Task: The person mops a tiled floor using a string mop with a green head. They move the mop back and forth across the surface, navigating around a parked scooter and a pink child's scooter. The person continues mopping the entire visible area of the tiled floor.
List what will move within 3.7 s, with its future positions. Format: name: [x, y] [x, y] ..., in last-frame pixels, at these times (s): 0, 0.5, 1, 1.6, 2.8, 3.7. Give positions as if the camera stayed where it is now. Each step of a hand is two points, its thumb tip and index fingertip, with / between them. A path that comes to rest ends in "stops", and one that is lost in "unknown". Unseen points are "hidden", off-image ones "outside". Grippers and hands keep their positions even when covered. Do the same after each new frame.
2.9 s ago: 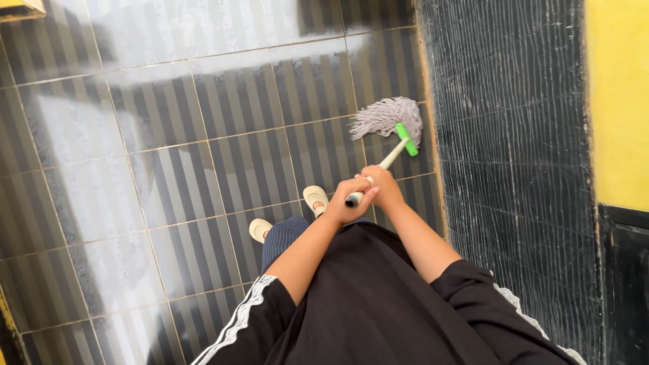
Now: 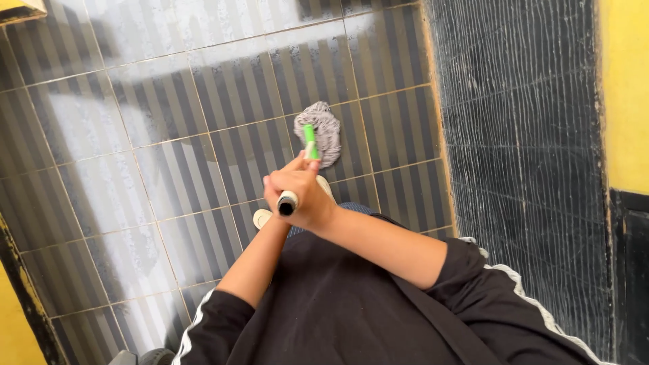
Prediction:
string mop with green head and white handle: [310, 145] [423, 142] [310, 156] [9, 262] [285, 227] [39, 361]
left hand: [266, 181]/[293, 186] [399, 173]/[406, 171] [297, 188]/[296, 186] [55, 310]/[55, 280] [298, 235]/[298, 239] outside
right hand: [287, 199]/[291, 201] [358, 185]/[363, 189] [222, 222]/[236, 223] [41, 355]/[50, 347] [221, 291]/[235, 295] outside

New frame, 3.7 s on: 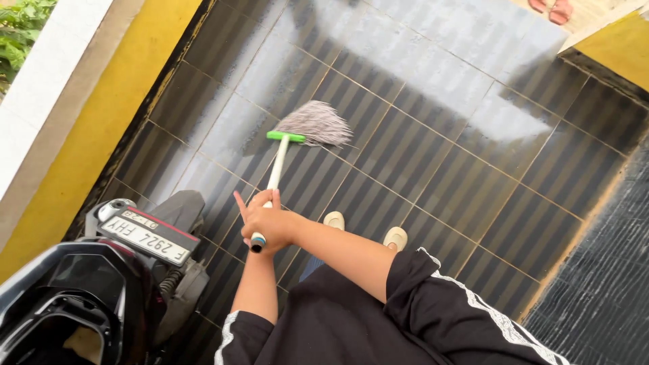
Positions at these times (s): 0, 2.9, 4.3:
string mop with green head and white handle: [284, 143] [601, 344] [348, 228]
left hand: [280, 197]/[282, 195] [544, 320]/[549, 309] [322, 267]/[318, 270]
right hand: [255, 215]/[257, 214] [550, 312]/[561, 328] [277, 328]/[282, 317]

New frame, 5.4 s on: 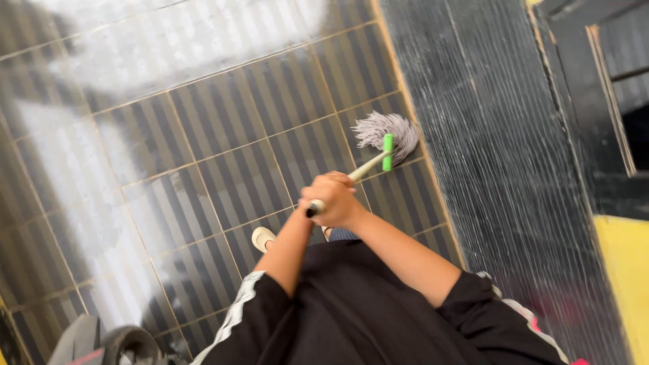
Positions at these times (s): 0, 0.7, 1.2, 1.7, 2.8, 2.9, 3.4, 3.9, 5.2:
string mop with green head and white handle: [384, 155] [224, 201] [349, 157] [362, 166] [174, 255] [191, 255] [178, 285] [30, 315] [193, 285]
left hand: [322, 182]/[324, 184] [244, 224]/[244, 223] [303, 191]/[306, 190] [303, 171]/[338, 176] [252, 260]/[251, 262] [266, 253]/[265, 250] [247, 264]/[245, 271] [133, 298]/[130, 311] [294, 252]/[288, 247]
right hand: [303, 225]/[308, 217] [223, 280]/[227, 271] [285, 232]/[293, 225] [304, 238]/[313, 230] [241, 351]/[251, 332] [244, 346]/[255, 327] outside/[214, 352] outside [307, 278]/[289, 262]

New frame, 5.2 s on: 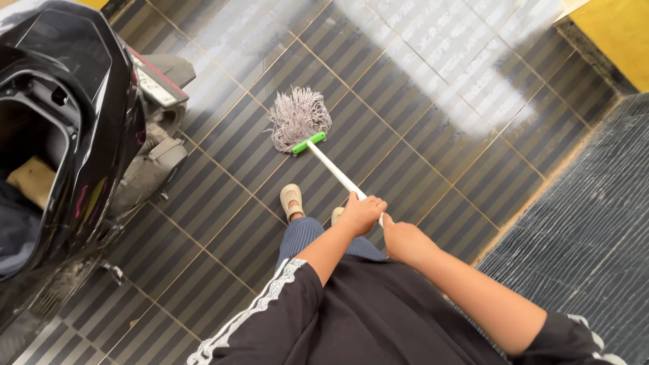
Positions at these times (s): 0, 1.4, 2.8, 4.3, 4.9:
string mop with green head and white handle: [312, 147] [234, 127] [173, 174] [417, 342] [370, 306]
left hand: [373, 217]/[378, 209] [302, 214]/[305, 193] [245, 232]/[244, 225] outside [321, 302]/[322, 303]
right hand: [393, 243]/[389, 219] [298, 242]/[298, 212] [215, 253]/[223, 245] outside [278, 333]/[285, 316]

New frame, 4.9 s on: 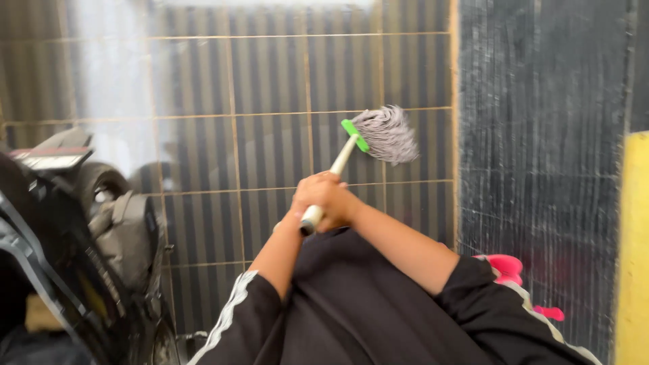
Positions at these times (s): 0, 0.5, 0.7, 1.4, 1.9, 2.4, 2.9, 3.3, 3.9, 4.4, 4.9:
string mop with green head and white handle: [353, 140] [145, 233] [144, 233] [407, 183] [478, 204] [338, 202] [329, 211] [453, 214] [390, 236] [170, 329] [152, 347]
left hand: [309, 171]/[312, 173] [191, 268]/[175, 279] [171, 288]/[180, 285] [350, 230]/[361, 229] [436, 241]/[441, 246] [274, 271]/[284, 275] [313, 241]/[317, 252] [426, 242]/[416, 238] [340, 264]/[355, 261] outside outside
right hand: [305, 230]/[298, 212] [160, 338]/[173, 332] [150, 326]/[165, 324] [356, 254]/[364, 262] [408, 251]/[413, 255] [267, 289]/[269, 281] [296, 258]/[302, 254] [390, 241]/[398, 245] [320, 282]/[325, 288] outside outside

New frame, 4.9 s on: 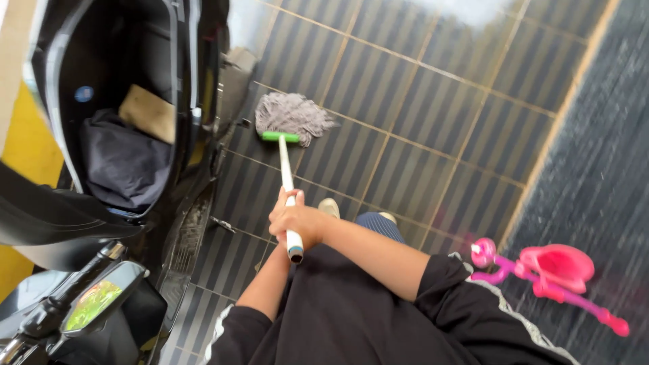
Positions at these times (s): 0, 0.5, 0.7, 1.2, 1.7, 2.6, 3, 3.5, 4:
string mop with green head and white handle: [282, 142] [469, 174] [542, 210] [538, 221] [313, 180] [346, 205] [472, 262] [429, 235] [240, 215]
left hand: [282, 217]/[297, 205] [444, 198]/[447, 201] [506, 230]/[504, 232] [484, 236]/[485, 239] [308, 241]/[311, 236] [347, 256]/[343, 257] [414, 275]/[426, 272] [387, 254]/[391, 264] [233, 267]/[227, 281]
right hand: [282, 228]/[289, 231] [433, 220]/[437, 224] [481, 239]/[489, 249] [461, 242]/[469, 245] [270, 280]/[276, 280] [306, 280]/[312, 284] [401, 290]/[404, 297] [346, 266]/[352, 270] [212, 302]/[217, 303]

